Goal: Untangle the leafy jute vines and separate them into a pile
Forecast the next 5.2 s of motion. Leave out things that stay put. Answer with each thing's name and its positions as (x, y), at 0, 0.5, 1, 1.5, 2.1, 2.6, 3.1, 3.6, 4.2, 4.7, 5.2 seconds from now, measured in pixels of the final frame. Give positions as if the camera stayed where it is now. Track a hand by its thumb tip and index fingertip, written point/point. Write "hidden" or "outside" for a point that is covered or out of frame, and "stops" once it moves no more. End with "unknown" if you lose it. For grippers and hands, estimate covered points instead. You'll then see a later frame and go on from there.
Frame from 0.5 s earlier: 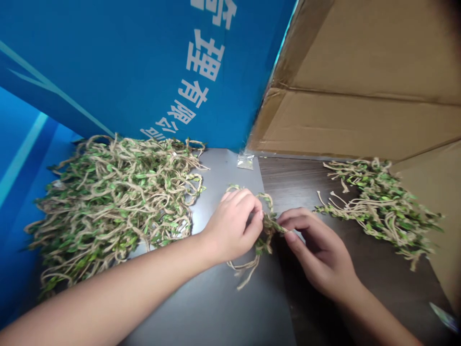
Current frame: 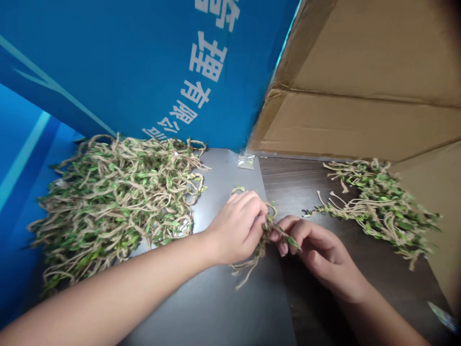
leafy jute vine: (268, 231) (271, 230) (272, 233) (273, 236) (275, 229) (279, 233) (286, 221) (271, 204) (271, 216) (276, 230) (272, 209)
left hand: (265, 218)/(262, 224) (266, 219)/(263, 223) (270, 224)/(267, 227) (269, 232)/(269, 235) (276, 238)/(282, 218) (273, 229)/(272, 230) (262, 220)/(260, 222) (252, 207)/(253, 205) (272, 233)/(276, 230) (258, 225)/(247, 232) (235, 181)/(232, 189)
right hand: (311, 261)/(296, 257) (308, 251)/(299, 254) (285, 239)/(278, 247) (292, 236)/(290, 251) (293, 233)/(293, 248) (311, 235)/(310, 260) (358, 221)/(329, 256) (312, 211)/(312, 214) (269, 246)/(266, 231) (290, 237)/(293, 239) (294, 231)/(294, 224)

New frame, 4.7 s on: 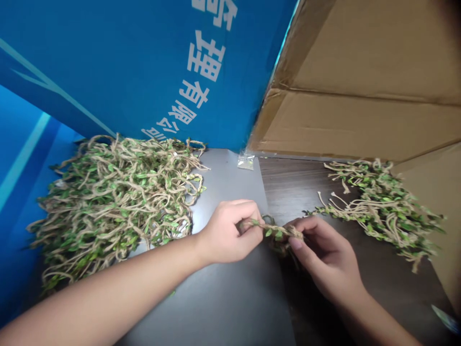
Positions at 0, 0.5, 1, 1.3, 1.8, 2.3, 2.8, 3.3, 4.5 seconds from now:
leafy jute vine: (275, 232) (272, 210) (276, 219) (274, 222) (271, 216) (283, 222) (273, 201) (254, 202) (258, 200)
left hand: (258, 226)/(246, 234) (234, 182)/(231, 189) (265, 238)/(263, 220) (284, 246)/(272, 229) (260, 219)/(258, 224) (248, 203)/(245, 212) (227, 189)/(232, 200) (252, 204)/(251, 206) (256, 208)/(253, 212)
right hand: (289, 238)/(292, 240) (294, 232)/(293, 225) (285, 234)/(284, 230) (278, 239)/(279, 235) (283, 232)/(282, 226) (327, 221)/(324, 226) (346, 198)/(341, 204) (258, 217)/(256, 203) (260, 210)/(260, 214)

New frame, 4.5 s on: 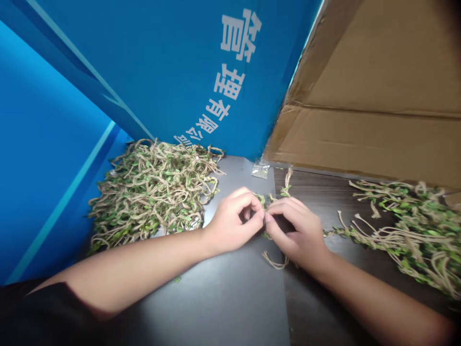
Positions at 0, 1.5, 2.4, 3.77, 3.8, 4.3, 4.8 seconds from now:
leafy jute vine: (267, 207) (265, 219) (261, 220) (265, 200) (266, 200) (281, 193) (262, 202)
left hand: (264, 214)/(260, 218) (260, 209)/(258, 215) (259, 203)/(255, 211) (264, 206)/(259, 196) (262, 204)/(258, 197) (251, 206)/(256, 209) (235, 187)/(234, 187)
right hand: (267, 217)/(267, 221) (268, 214)/(264, 212) (265, 227)/(265, 223) (263, 217)/(256, 211) (264, 216)/(256, 210) (301, 202)/(305, 177) (291, 195)/(286, 197)

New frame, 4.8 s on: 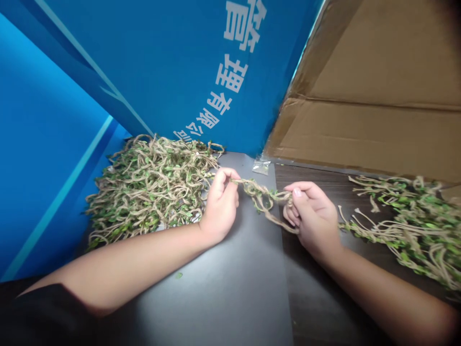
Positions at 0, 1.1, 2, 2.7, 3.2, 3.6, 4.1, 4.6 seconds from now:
leafy jute vine: (264, 196) (273, 202) (269, 199) (267, 197) (272, 198) (277, 200) (266, 186) (277, 205)
left hand: (237, 182)/(236, 182) (268, 209)/(274, 201) (264, 199)/(264, 201) (261, 198)/(263, 192) (266, 201)/(268, 198) (270, 209)/(263, 213) (243, 184)/(251, 185) (268, 221)/(277, 205)
right hand: (293, 189)/(288, 191) (270, 203)/(264, 190) (272, 202)/(262, 190) (270, 203)/(268, 195) (280, 198)/(276, 192) unknown

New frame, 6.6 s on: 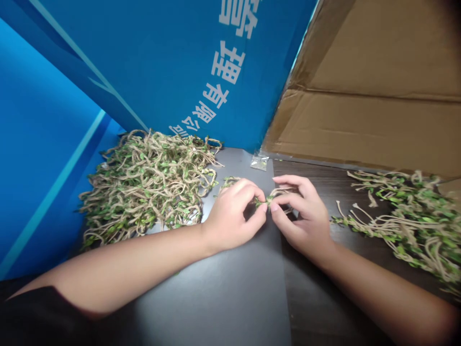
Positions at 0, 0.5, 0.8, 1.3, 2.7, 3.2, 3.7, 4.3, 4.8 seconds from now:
leafy jute vine: (267, 200) (267, 202) (267, 203) (267, 203) (270, 202) (266, 206) (266, 205) (272, 222) (275, 206)
left hand: (264, 207)/(264, 205) (266, 207)/(264, 207) (264, 208)/(262, 211) (262, 208)/(261, 211) (259, 206)/(273, 210) (254, 205)/(266, 221) (279, 224)/(261, 223) (285, 259)/(273, 246) (271, 217)/(275, 201)
right hand: (272, 206)/(270, 207) (272, 206)/(271, 210) (271, 207)/(270, 212) (273, 204)/(271, 210) (273, 197)/(269, 203) (270, 199)/(268, 208) (273, 194)/(271, 206) (273, 194)/(273, 205) (279, 192)/(279, 202)

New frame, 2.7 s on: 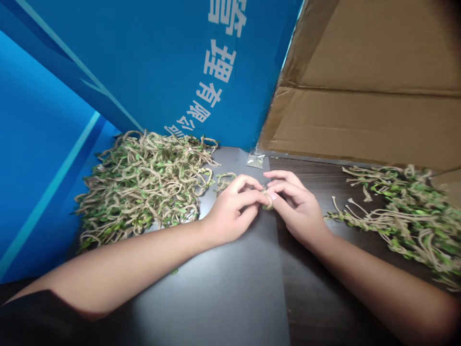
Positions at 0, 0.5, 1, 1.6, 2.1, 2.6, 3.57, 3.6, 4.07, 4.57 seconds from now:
leafy jute vine: (266, 199) (262, 204) (262, 203) (268, 219) (270, 203) (272, 196) (271, 192) (271, 193) (275, 203) (289, 234)
left hand: (255, 203)/(268, 207) (251, 203)/(263, 218) (274, 220)/(258, 220) (281, 255)/(269, 242) (266, 214)/(270, 198) (264, 204)/(265, 198) (264, 204)/(263, 208) (266, 206)/(265, 208) (276, 228)/(273, 225) (281, 317)/(279, 283)
right hand: (268, 194)/(265, 201) (265, 196)/(264, 206) (268, 192)/(267, 203) (269, 191)/(268, 202) (274, 189)/(275, 199) (278, 183)/(279, 192) (281, 180)/(280, 186) (281, 180)/(280, 187) (285, 175)/(285, 184) (284, 172)/(285, 181)

